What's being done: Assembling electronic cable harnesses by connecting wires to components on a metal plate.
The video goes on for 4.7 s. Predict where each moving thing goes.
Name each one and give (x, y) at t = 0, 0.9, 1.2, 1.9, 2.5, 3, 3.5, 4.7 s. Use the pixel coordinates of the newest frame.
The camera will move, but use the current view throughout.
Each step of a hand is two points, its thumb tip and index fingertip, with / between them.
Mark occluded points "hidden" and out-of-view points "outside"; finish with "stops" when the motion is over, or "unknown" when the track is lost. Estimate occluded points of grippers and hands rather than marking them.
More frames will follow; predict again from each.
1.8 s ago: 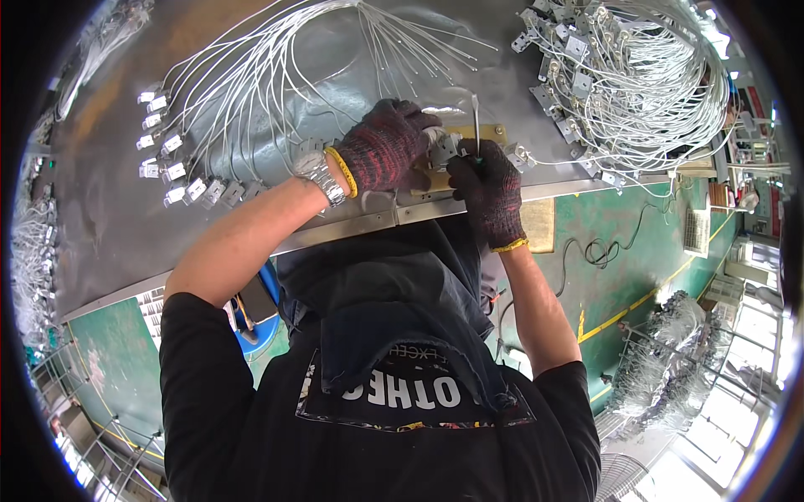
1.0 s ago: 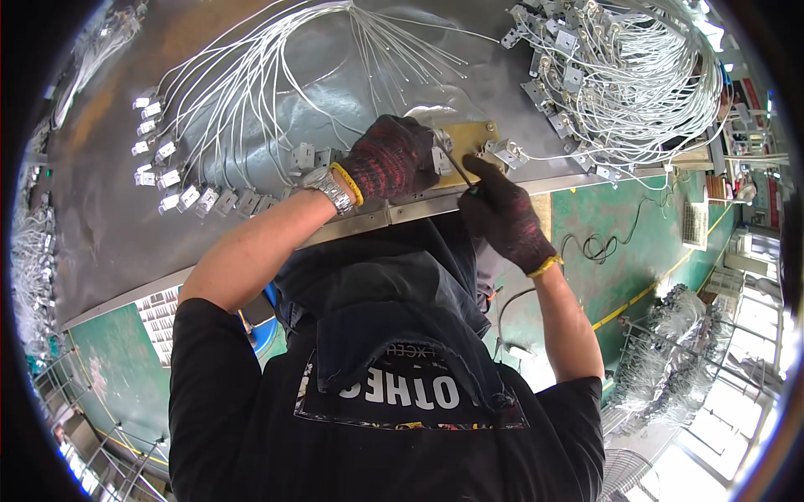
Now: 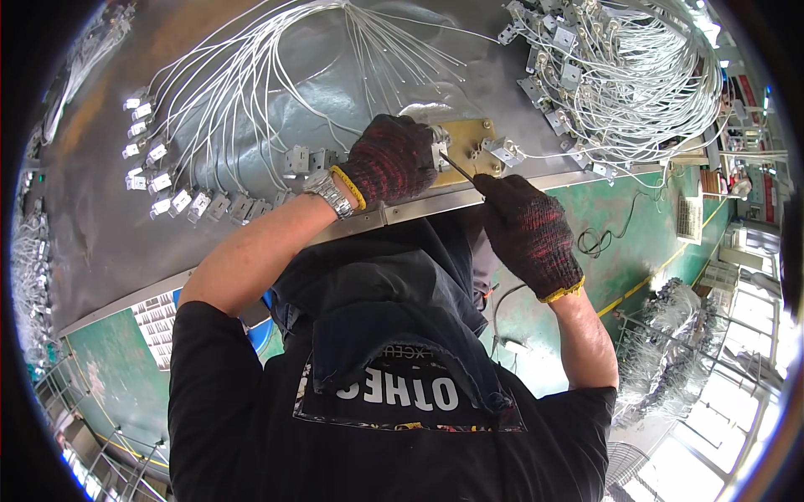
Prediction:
screwdriver: (466, 174) (475, 166) (449, 194) (434, 213) (417, 221) (400, 212) (537, 154) (620, 119)
bundle of white wires with metal switches: (270, 78) (270, 78) (270, 78) (237, 81) (116, 110) hidden hidden hidden
metal switch on a white wire: (437, 147) (434, 142) (417, 167) (416, 172) (399, 221) hidden hidden hidden
left hand: (428, 170)/(437, 142) (426, 170)/(432, 141) (402, 206)/(414, 157) (269, 64)/(244, 43) (184, 54)/(162, 48) unknown
right hand: (493, 204)/(482, 180) (487, 202)/(487, 171) (452, 229)/(454, 207) (439, 249)/(434, 230) (424, 251)/(417, 232) (410, 241)/(404, 224) (517, 181)/(522, 171) (596, 137)/(607, 103)

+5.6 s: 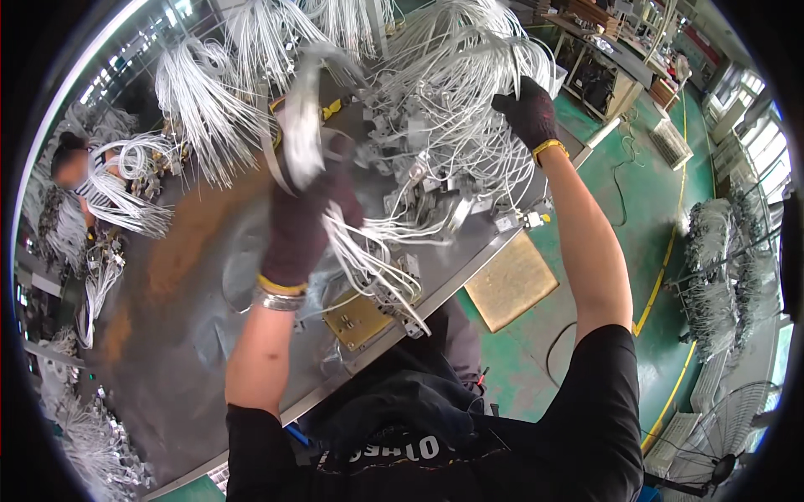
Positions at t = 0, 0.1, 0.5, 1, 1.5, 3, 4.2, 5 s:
screwdriver: hidden hidden hidden hidden hidden (455, 246) (379, 318) (361, 288)
bundle of white wires with metal switches: (333, 207) (338, 222) (307, 268) (293, 275) (311, 269) (270, 245) stops
metal switch on a white wire: hidden hidden hidden hidden hidden (320, 337) (320, 337) (354, 319)
left hand: (321, 186)/(324, 173) (347, 220)/(333, 190) (300, 261)/(302, 240) (283, 267)/(273, 224) (317, 262)/(305, 247) (200, 304)/(188, 302) (310, 307)/(290, 260) (358, 344)/(332, 316)
right hand: (493, 98)/(505, 90) (494, 101)/(506, 92) (463, 124)/(486, 102) (451, 190)/(465, 170) (400, 219)/(398, 198) (443, 270)/(442, 264) (380, 345)/(381, 335) (365, 328)/(357, 305)

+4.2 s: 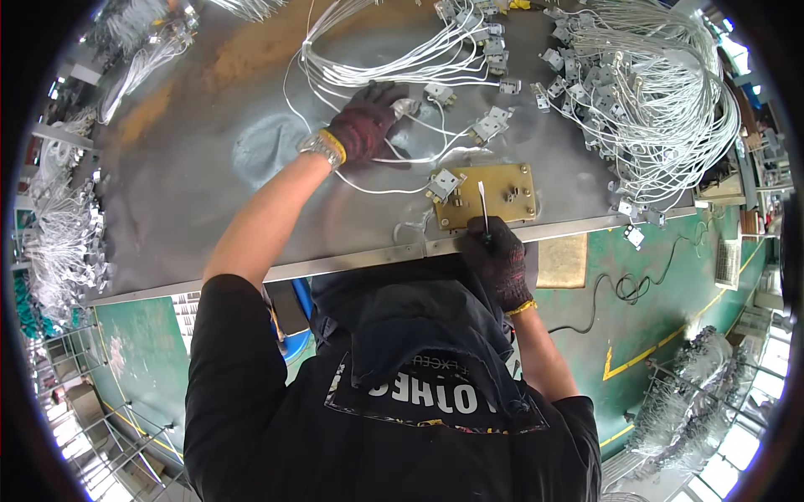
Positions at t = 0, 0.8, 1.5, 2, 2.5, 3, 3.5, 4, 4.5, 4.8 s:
screwdriver: (484, 212) (488, 174) (500, 171) (476, 187) (508, 208) (499, 214) (499, 211) (496, 247) (481, 260) (498, 275)
metal switch on a white wire: (443, 184) (455, 198) (471, 182) (471, 176) (480, 191) (484, 188) (485, 186) (466, 182) (442, 184) (417, 215)
left hand: (403, 159)/(413, 101) (447, 225)/(433, 181) (469, 210)/(471, 173) (472, 210)/(470, 178) (476, 215)/(481, 180) (477, 209)/(482, 181) (481, 204)/(481, 184) (471, 214)/(473, 177) (449, 221)/(442, 179) (425, 254)/(432, 204)
right hand: (467, 240)/(474, 230) (468, 214)/(470, 187) (483, 200)/(489, 192) (474, 209)/(476, 197) (523, 246)/(518, 213) (518, 245)/(510, 223) (522, 239)/(515, 218) (497, 282)/(501, 258) (500, 293)/(470, 273) (509, 294)/(481, 285)

